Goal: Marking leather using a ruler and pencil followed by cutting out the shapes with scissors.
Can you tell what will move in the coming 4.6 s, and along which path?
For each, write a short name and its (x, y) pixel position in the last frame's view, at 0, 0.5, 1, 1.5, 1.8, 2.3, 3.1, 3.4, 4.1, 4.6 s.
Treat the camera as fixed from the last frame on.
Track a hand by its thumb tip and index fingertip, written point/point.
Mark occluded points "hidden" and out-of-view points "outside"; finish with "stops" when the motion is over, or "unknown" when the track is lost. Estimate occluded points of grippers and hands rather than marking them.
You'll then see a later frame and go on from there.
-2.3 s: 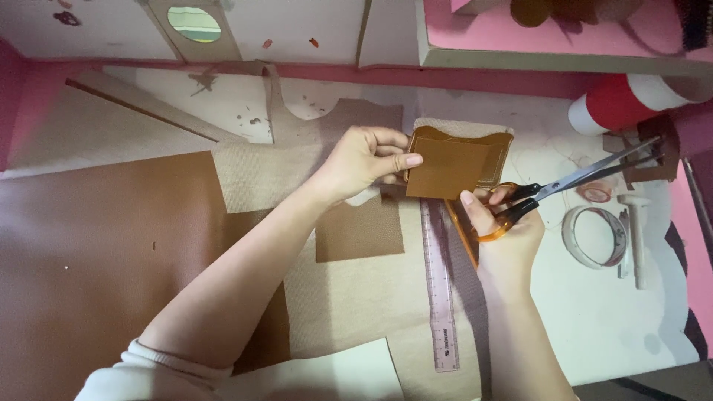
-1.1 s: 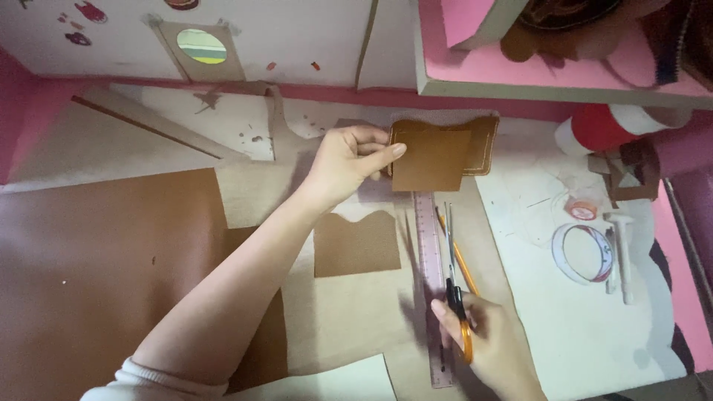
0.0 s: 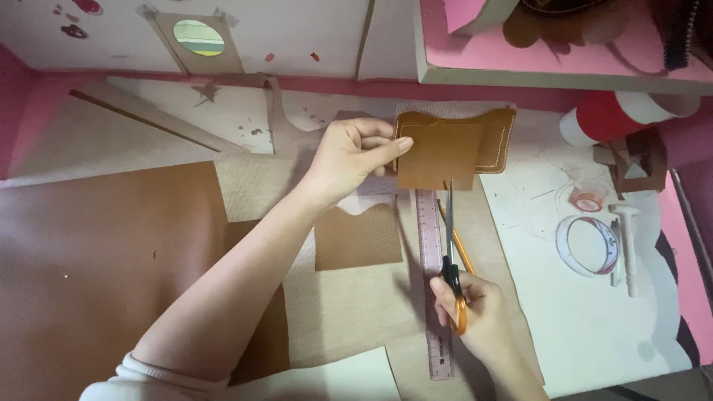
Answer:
orange-handled scissors: (450, 265) (513, 242) (549, 200) (575, 209) (571, 208) (567, 207) (449, 295) (421, 340) (407, 322) (405, 316)
small brown leather rectangle: (438, 157) (435, 156) (445, 177) (465, 174) (459, 177) (456, 178) (367, 217) (369, 225) (377, 246) (375, 239)
stitched leather card holder: (468, 137) (462, 136) (471, 157) (471, 103) (463, 99) (458, 98) stops
left hand: (407, 143)/(398, 143) (407, 143)/(399, 138) (413, 166)/(410, 159) (450, 103)/(433, 97) (438, 82)/(424, 85) (418, 78)/(412, 86) (338, 229)/(333, 232) (336, 236)/(334, 241) (343, 255)/(341, 257) (341, 249)/(335, 255)
right hand: (432, 281)/(447, 317) (467, 252)/(470, 264) (471, 197)/(499, 204) (495, 195)/(524, 207) (490, 196)/(518, 209) (486, 200)/(514, 209) (425, 324)/(431, 332) (407, 376)/(421, 382) (396, 350)/(403, 365) (394, 348)/(401, 363)

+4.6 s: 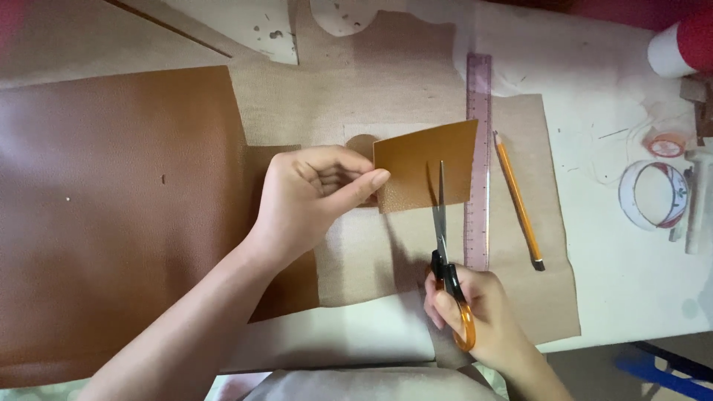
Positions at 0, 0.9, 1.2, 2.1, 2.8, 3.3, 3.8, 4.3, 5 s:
orange-handled scissors: (443, 258) (440, 259) (437, 262) (571, 216) (554, 220) (538, 216) (491, 146) (532, 164) (536, 205)
small brown leather rectangle: (424, 168) (423, 176) (418, 176) (434, 213) (424, 241) (409, 224) (383, 177) (405, 184) (303, 120)
left hand: (383, 179)/(375, 186) (384, 189)/(371, 181) (385, 189)/(380, 154) (402, 215)/(390, 200) (394, 264)/(392, 245) (375, 237)/(373, 220) (355, 186)/(339, 197) (375, 185)/(367, 192) (283, 130)/(284, 120)
right hand: (431, 290)/(434, 305) (425, 288)/(431, 303) (423, 292)/(430, 304) (453, 221)/(493, 222) (446, 239)/(488, 238) (437, 238)/(486, 239) (415, 178)/(445, 180) (435, 194)/(467, 194) (516, 234)/(524, 223)

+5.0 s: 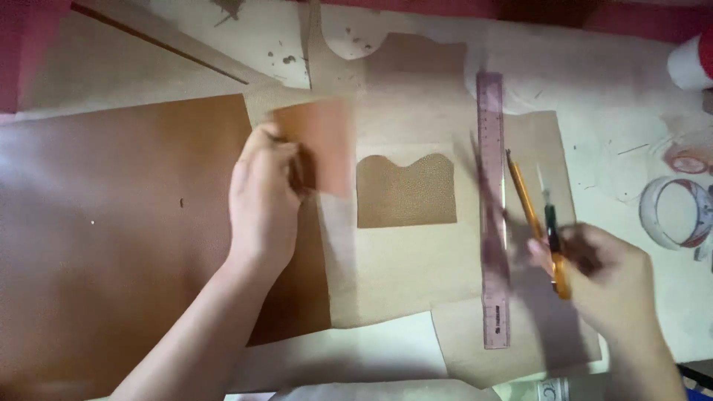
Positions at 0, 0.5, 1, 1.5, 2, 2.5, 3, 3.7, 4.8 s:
orange-handled scissors: (551, 226) (596, 219) (589, 210) (592, 205) stops
small brown leather rectangle: (315, 145) (273, 170) (311, 192) (361, 243) (411, 215) (411, 207) stops
orange pencil: (531, 217) (531, 217) (531, 217) (531, 217) (531, 217) (557, 200) (637, 223) (512, 205) (501, 205)
left hand: (296, 155)/(297, 145) (243, 116)/(314, 117) (289, 181)/(351, 125) (356, 228)/(423, 171) (378, 222)/(397, 192) (378, 206)/(393, 180) (380, 205)/(392, 182) (385, 251)/(406, 222) (387, 243)/(403, 219)
right hand: (531, 254)/(539, 242) (583, 241)/(602, 261) (593, 243)/(608, 234) (401, 242)/(396, 225) (465, 215)/(473, 210) (550, 194)/(565, 183) (602, 181)/(608, 164) (458, 169)/(444, 198) (442, 174)/(448, 209)

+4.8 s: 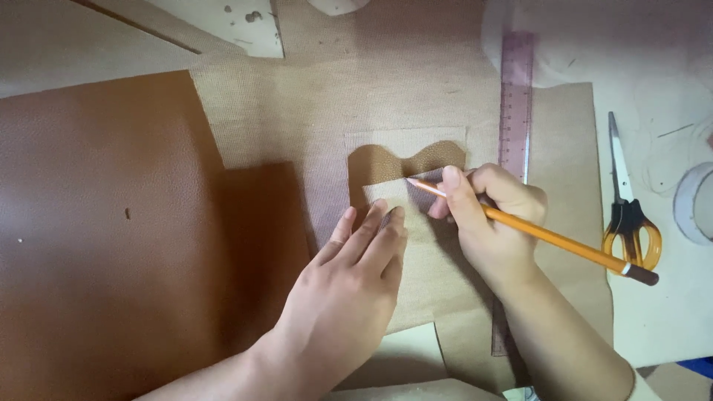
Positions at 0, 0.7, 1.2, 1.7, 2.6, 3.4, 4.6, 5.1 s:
orange pencil: (533, 229) (537, 225) (541, 221) (552, 215) (549, 214) (554, 208) (500, 299) (512, 304)
left hand: (381, 256)/(400, 225) (388, 258)/(412, 226) (388, 260)/(411, 227) (390, 262)/(412, 226) (389, 261)/(412, 225) (387, 261)/(411, 227) (366, 212)/(400, 204) (372, 215)/(398, 204)
right hand: (449, 171)/(455, 213) (458, 167)/(448, 197) (460, 164)/(444, 194) (466, 164)/(454, 201) (467, 165)/(456, 198) (468, 167)/(461, 211) (435, 258)/(457, 263) (445, 265)/(466, 272)

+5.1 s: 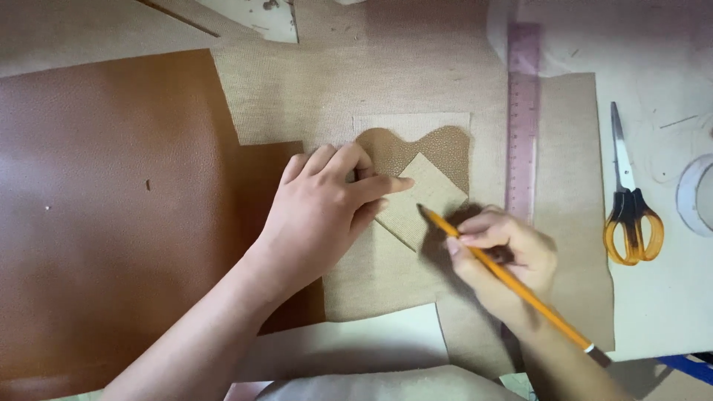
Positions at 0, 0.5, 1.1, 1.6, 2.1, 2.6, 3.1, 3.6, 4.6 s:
clear pink ruler: (520, 182) (531, 174) stops
left hand: (378, 197)/(403, 185) (385, 192)/(407, 181) (381, 193)/(406, 180) (384, 195)/(406, 181) (387, 195)/(412, 182) (389, 200)/(411, 184) (387, 201)/(412, 182) (387, 206)/(412, 181) (388, 210)/(411, 181)
right hand: (448, 246)/(468, 253) (448, 239)/(467, 244) (445, 251)/(466, 257) (451, 238)/(472, 247) (446, 252)/(466, 256) (453, 240)/(473, 248) (457, 238)/(478, 247) (438, 265)/(457, 269) (442, 258)/(462, 265)

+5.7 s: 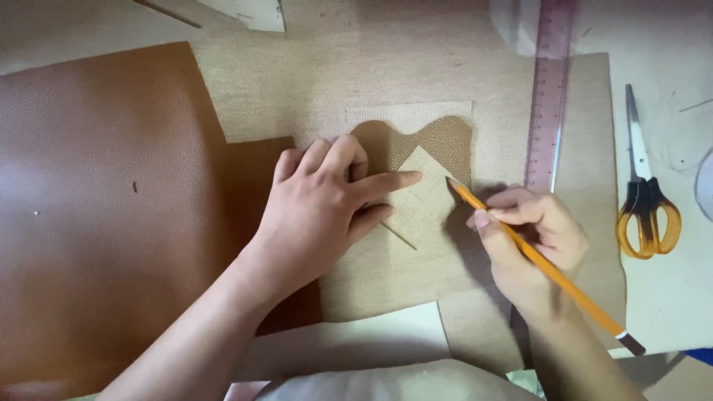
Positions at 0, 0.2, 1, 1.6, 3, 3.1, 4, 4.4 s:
orange-handled scissors: (643, 178) (643, 178) (643, 178) (643, 178) (643, 178) (643, 178) (652, 262) (452, 325)
small brown leather rectangle: (418, 197) (418, 197) (418, 197) (418, 197) (418, 197) (418, 197) (414, 179) (402, 196)
orange pencil: (543, 264) (542, 263) (531, 281) (515, 296) (616, 247) (619, 234) (569, 223) (569, 223)
left hand: (388, 208)/(412, 177) (388, 207)/(412, 176) (386, 205)/(410, 179) (388, 209)/(410, 178) (422, 220)/(392, 164) (418, 219)/(398, 165) (408, 203)/(404, 198) (392, 210)/(381, 206)
right hand: (481, 217)/(500, 227) (484, 214)/(503, 224) (460, 238)/(483, 246) (443, 253)/(462, 262) (590, 185)/(587, 188) (616, 178)/(592, 174) (629, 296)/(638, 280) (436, 344)/(428, 343)

